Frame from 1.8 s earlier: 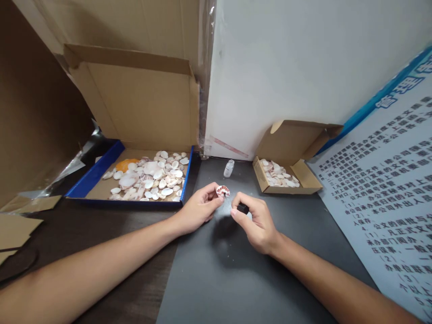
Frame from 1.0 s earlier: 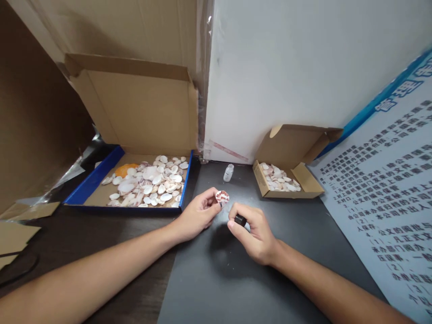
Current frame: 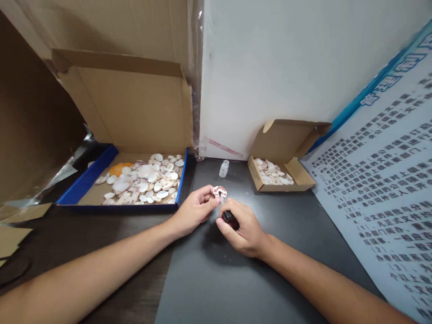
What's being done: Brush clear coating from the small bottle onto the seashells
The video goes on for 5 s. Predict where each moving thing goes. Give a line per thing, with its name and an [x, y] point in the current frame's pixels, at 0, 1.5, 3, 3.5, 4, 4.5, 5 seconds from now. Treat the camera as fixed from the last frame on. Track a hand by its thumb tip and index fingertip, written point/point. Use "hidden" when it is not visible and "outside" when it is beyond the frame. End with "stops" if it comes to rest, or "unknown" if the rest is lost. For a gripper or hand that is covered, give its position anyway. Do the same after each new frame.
red-and-white patterned seashell: [220, 192] [217, 197] [219, 200] [220, 200] [221, 203] stops
black bottle cap with brush: [229, 218] [237, 212] [238, 228] [236, 230] [236, 227] [237, 220] [238, 217]
left hand: [223, 196]/[219, 201] [222, 204]/[213, 219] [223, 208]/[218, 222] [224, 209]/[220, 223] [225, 211]/[221, 225] stops
right hand: [218, 222]/[221, 224] [225, 217]/[226, 219] [225, 230]/[229, 234] [224, 233]/[227, 236] [225, 230]/[228, 234] [227, 224]/[227, 226] [228, 218]/[227, 221]

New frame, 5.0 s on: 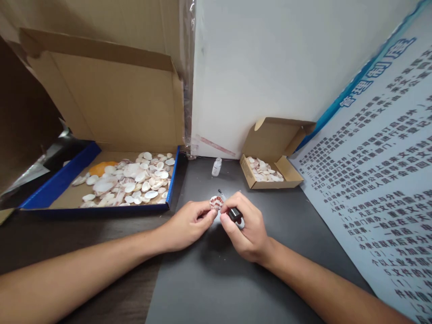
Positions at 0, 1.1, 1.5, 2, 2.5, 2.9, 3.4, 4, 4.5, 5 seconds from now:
black bottle cap with brush: [234, 213] [233, 221] [237, 210] [235, 214] [234, 227] [232, 223] [236, 220] [240, 215] [247, 205] [244, 203]
left hand: [220, 211]/[216, 224] [220, 211]/[216, 225] [220, 211]/[219, 224] [220, 211]/[220, 224] [220, 211]/[217, 225] [220, 211]/[218, 225] [219, 210]/[214, 224] [218, 207]/[210, 223] stops
right hand: [223, 215]/[222, 218] [222, 222]/[225, 227] [226, 213]/[227, 217] [225, 217]/[227, 223] [220, 229]/[224, 235] [220, 225]/[223, 231] [224, 219]/[227, 227] [228, 210]/[232, 220] [232, 205]/[236, 216] [233, 205]/[236, 216]

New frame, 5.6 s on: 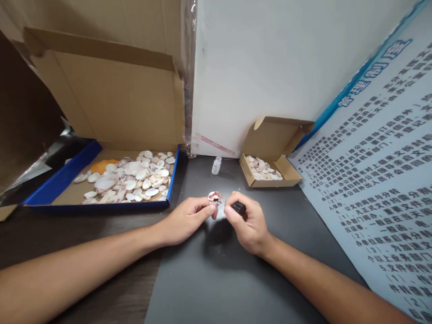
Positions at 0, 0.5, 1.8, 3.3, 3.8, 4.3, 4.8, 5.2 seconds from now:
black bottle cap with brush: [237, 208] [240, 202] [238, 205] [240, 199] [240, 202] [238, 205] [241, 203] [234, 206]

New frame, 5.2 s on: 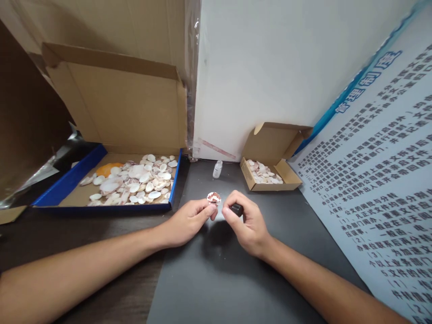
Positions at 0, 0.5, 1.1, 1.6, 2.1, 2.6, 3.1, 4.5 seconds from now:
black bottle cap with brush: [236, 209] [240, 207] [236, 206] [234, 208] [237, 207] [237, 203] [228, 214] [239, 205]

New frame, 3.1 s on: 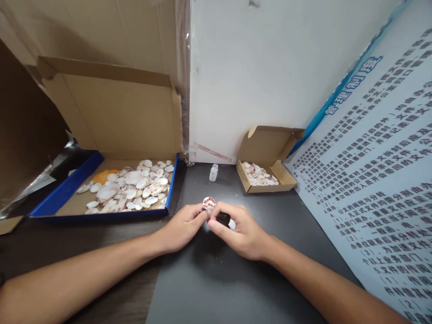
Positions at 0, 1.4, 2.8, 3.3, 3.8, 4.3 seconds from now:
black bottle cap with brush: [223, 218] [233, 208] [226, 220] [227, 226] [229, 222] [233, 214]
right hand: [214, 214]/[218, 220] [222, 203]/[224, 215] [218, 213]/[221, 223] [218, 217]/[224, 228] [219, 219]/[225, 229] [221, 215]/[229, 227]

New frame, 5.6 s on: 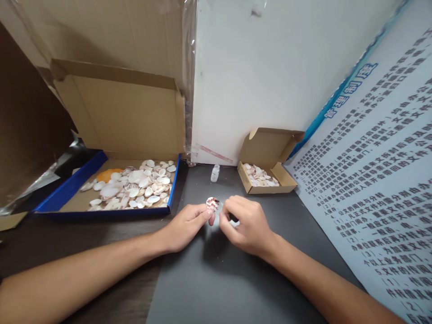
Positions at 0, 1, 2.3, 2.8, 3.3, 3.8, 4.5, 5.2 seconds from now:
black bottle cap with brush: [232, 216] [232, 213] [234, 210] [227, 223] [226, 226] [229, 224] [226, 222] [231, 218]
left hand: [215, 211]/[208, 227] [213, 208]/[212, 223] [213, 207]/[212, 223] [213, 208]/[213, 223] [211, 202]/[212, 218] [213, 206]/[210, 223] stops

